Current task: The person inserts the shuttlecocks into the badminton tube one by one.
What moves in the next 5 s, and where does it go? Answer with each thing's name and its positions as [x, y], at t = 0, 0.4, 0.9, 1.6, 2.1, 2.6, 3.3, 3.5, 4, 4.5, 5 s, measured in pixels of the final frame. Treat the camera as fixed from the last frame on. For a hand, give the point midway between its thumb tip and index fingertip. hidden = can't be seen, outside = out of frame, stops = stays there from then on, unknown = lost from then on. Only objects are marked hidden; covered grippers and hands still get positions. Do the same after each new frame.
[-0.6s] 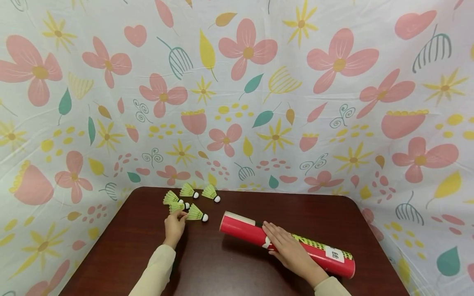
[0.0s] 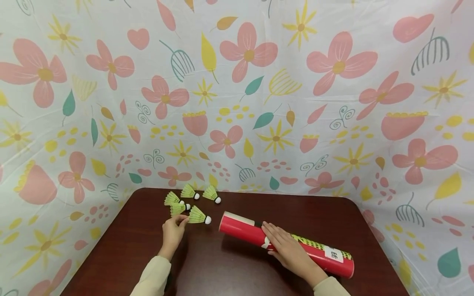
yellow shuttlecock: [199, 216] [202, 217] [210, 215] [217, 218] [219, 221] hidden hidden hidden hidden hidden hidden
left hand: [196, 219] [200, 220] [207, 219] [220, 223] [225, 225] [227, 227] [206, 214] [194, 210] [178, 209] [181, 211] [181, 213]

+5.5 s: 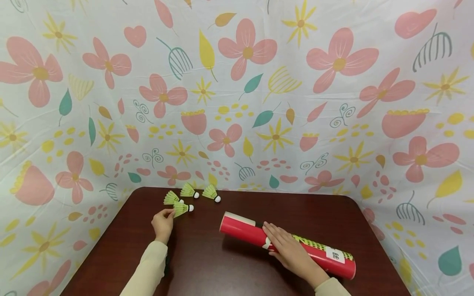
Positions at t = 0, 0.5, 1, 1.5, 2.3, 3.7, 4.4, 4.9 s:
yellow shuttlecock: [182, 209] [188, 206] [195, 207] [205, 211] [214, 217] hidden hidden hidden
left hand: [183, 211] [187, 209] [194, 210] [203, 214] [215, 221] [224, 224] [220, 221] [189, 205]

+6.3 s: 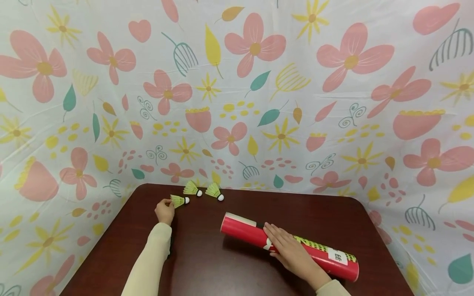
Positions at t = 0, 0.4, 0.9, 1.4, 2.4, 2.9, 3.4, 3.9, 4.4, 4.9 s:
yellow shuttlecock: [179, 201] [187, 200] [194, 202] [197, 204] [213, 213] [218, 218] [219, 220] hidden hidden hidden
left hand: [180, 201] [187, 201] [193, 203] [197, 206] [213, 215] [221, 220] [224, 222] [228, 224] [225, 219] [210, 202]

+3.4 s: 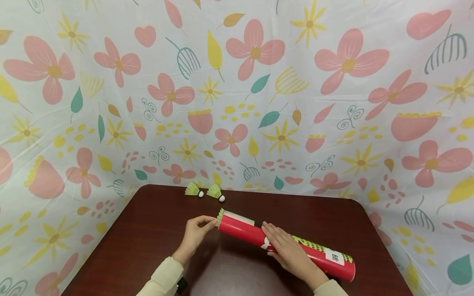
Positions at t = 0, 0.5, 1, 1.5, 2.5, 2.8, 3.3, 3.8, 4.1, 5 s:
yellow shuttlecock: [216, 192] [216, 192] [216, 192] [216, 192] [216, 193] [219, 195] [219, 200] [215, 204] [212, 204] [219, 216]
left hand: [224, 221] [228, 223] [226, 219] [211, 202] [217, 191] [219, 195] [220, 201] [215, 204] [212, 205] [221, 219]

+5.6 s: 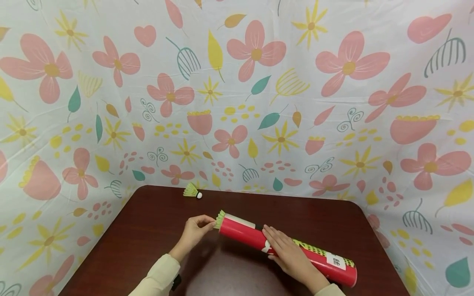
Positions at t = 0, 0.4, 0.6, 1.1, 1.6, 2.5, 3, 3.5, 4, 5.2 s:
yellow shuttlecock: [192, 192] [192, 192] [192, 192] [192, 192] [192, 192] [193, 191] [196, 193] [197, 196] [200, 200] [212, 216]
left hand: [224, 223] [226, 225] [226, 226] [226, 225] [207, 208] [194, 191] [195, 194] [199, 199] [202, 201] [212, 219]

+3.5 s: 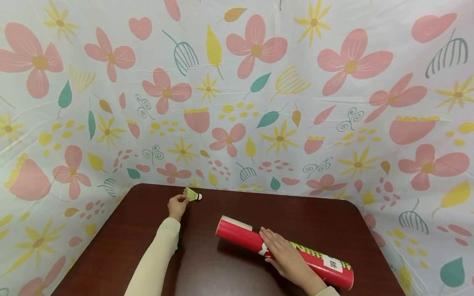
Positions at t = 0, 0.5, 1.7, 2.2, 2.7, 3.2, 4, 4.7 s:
yellow shuttlecock: [193, 195] [196, 200] [210, 216] [214, 220] [214, 222] [216, 221] hidden hidden
left hand: [196, 198] [198, 200] [210, 219] [217, 223] [218, 225] [220, 226] [224, 228] [211, 220]
right hand: [271, 247] [271, 248] [271, 245] [268, 247] [268, 246] [268, 245] [268, 245] [269, 237]

